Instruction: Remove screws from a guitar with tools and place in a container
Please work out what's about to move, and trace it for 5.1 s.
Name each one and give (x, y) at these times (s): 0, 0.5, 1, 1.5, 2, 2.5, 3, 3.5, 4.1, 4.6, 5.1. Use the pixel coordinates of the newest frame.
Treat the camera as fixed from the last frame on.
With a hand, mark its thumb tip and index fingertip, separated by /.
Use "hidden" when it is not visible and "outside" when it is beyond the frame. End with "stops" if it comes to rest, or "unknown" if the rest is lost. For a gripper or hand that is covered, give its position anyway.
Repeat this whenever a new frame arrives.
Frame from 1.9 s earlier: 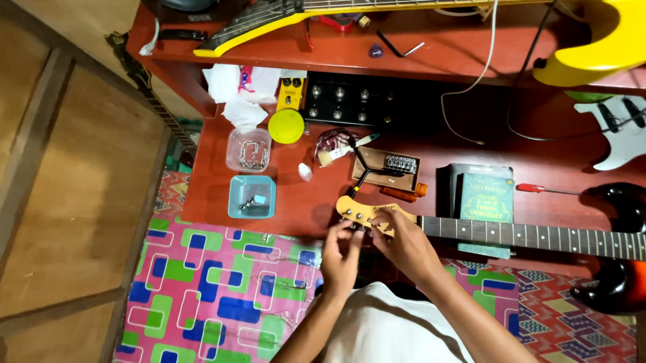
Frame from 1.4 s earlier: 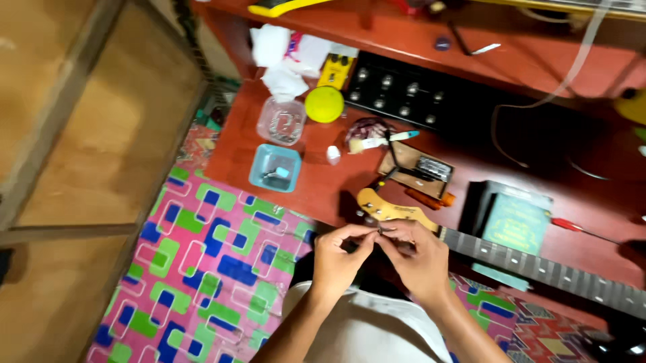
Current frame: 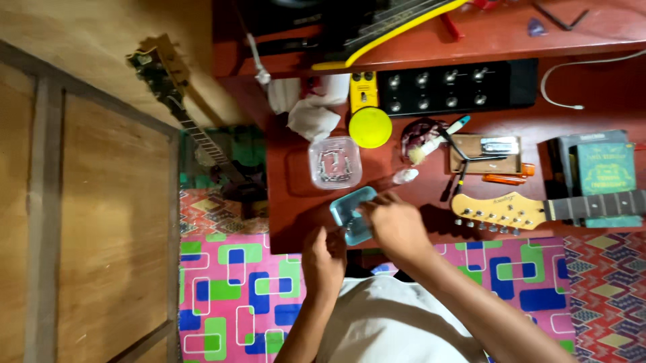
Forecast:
black Y-shaped socket wrench: (465, 160) (466, 163) (487, 162) (526, 203) (517, 227) (514, 223) (501, 221) (511, 215) (522, 201) (519, 215) (505, 212)
left hand: (342, 232)/(337, 237) (476, 247)/(464, 236) (471, 223)/(475, 222) (472, 223)/(473, 224) (460, 228)/(463, 231) (465, 223)/(458, 225) (451, 218)/(437, 221) (481, 166)/(501, 201) (613, 265)/(598, 266) (496, 193)/(514, 164) (500, 189)/(479, 155)
right hand: (362, 209)/(364, 217) (456, 177)/(474, 188) (485, 180)/(482, 180) (524, 214)/(517, 212) (513, 233)/(517, 231) (504, 228)/(506, 226) (489, 228)/(493, 219) (490, 225)/(495, 203) (509, 195)/(507, 201) (543, 230)/(531, 220) (499, 215)/(498, 216)

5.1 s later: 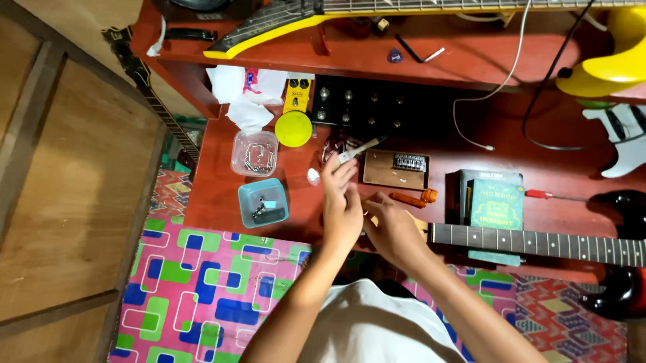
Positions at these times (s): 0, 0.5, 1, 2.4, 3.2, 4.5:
black Y-shaped socket wrench: (367, 217) (391, 217) (381, 216) (384, 169) (368, 172) (360, 172)
left hand: (352, 189)/(334, 153) (353, 216)/(349, 182) (372, 232)/(372, 233) (371, 203)/(370, 196) (371, 204)/(368, 193) (357, 232)/(362, 228)
right hand: (355, 216)/(359, 219) (402, 211)/(401, 212) (377, 233)/(367, 230) (365, 235)/(373, 222) (366, 234)/(369, 224) (367, 236)/(373, 211)

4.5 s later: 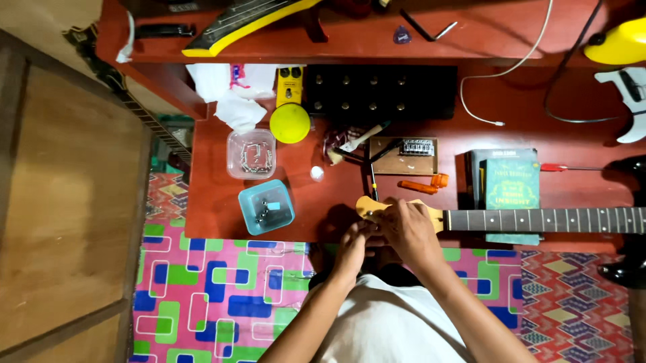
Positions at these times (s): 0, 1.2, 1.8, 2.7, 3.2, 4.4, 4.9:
small metal tuner nut: hidden (374, 213) (358, 225) (328, 248) (243, 210) hidden hidden
left hand: (371, 227)/(374, 221) (368, 237)/(376, 229) (363, 234)/(364, 225) (327, 257)/(321, 250) (252, 215)/(253, 211) (242, 219)/(239, 222) (373, 226)/(376, 226)
right hand: (382, 230)/(387, 204) (375, 231)/(383, 199) (391, 221)/(406, 192) (334, 256)/(332, 249) (226, 224)/(239, 229) (359, 167)/(383, 178) (372, 177)/(384, 181)

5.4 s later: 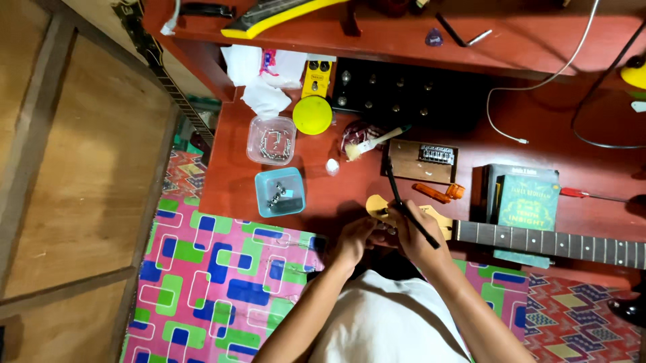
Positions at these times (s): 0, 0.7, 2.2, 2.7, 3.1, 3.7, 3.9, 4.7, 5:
black Y-shaped socket wrench: (401, 207) (397, 213) (408, 204) (388, 215) (392, 216) (399, 206) (396, 226) (379, 176) (393, 157)
left hand: (372, 218)/(382, 227) (336, 142)/(362, 181) (380, 218)/(379, 185) (361, 164)/(380, 145) (381, 217)/(367, 174) (373, 226)/(383, 197) (373, 220)/(383, 202) (388, 195)/(382, 196) (387, 185)/(378, 184)
right hand: (393, 214)/(395, 211) (384, 213)/(387, 212) (416, 194)/(410, 199) (393, 247)/(388, 219) (387, 190)/(390, 190) (418, 189)/(410, 196) (379, 205)/(383, 215) (373, 221)/(388, 211) (375, 218)/(380, 213)

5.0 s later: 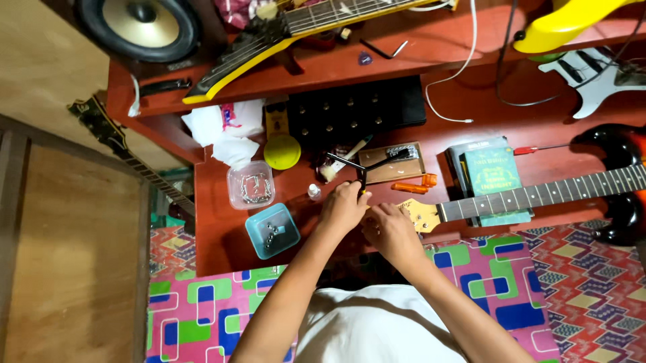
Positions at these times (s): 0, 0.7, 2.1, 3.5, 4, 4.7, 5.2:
left hand: (366, 196)/(358, 197) (359, 204)/(356, 207) (352, 247)/(358, 227) (359, 230)/(360, 219) stops
right hand: (366, 229)/(370, 223) (365, 230)/(367, 217) (371, 232)/(373, 216) (370, 230)/(370, 205) (378, 233)/(379, 220) (377, 233)/(377, 215) (368, 232)/(369, 203)

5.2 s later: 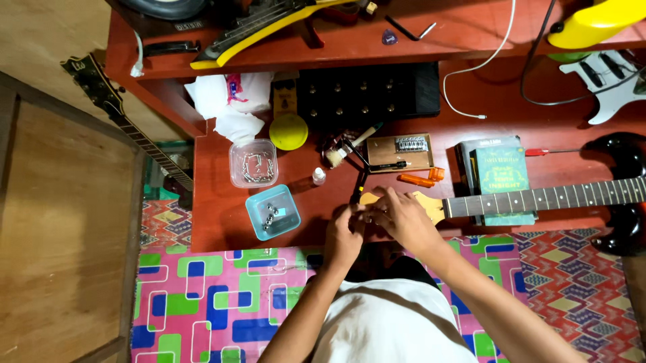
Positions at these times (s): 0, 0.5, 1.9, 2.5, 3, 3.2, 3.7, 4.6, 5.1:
small metal tuner nut: (367, 210) (367, 209) (382, 206) (319, 221) (253, 199) hidden hidden hidden hidden
left hand: (362, 216)/(364, 205) (363, 215)/(360, 205) (382, 208)/(382, 207) (317, 224)/(317, 219) (259, 207)/(262, 205) (248, 217)/(232, 199) (243, 213)/(242, 195) (486, 233)/(490, 209) (602, 181)/(588, 177)
right hand: (373, 221)/(376, 192) (374, 226)/(378, 195) (382, 218)/(384, 203) (320, 225)/(316, 221) (263, 206)/(262, 199) (285, 204)/(283, 205) (268, 203)/(268, 205) (518, 265)/(514, 248) (606, 258)/(603, 229)

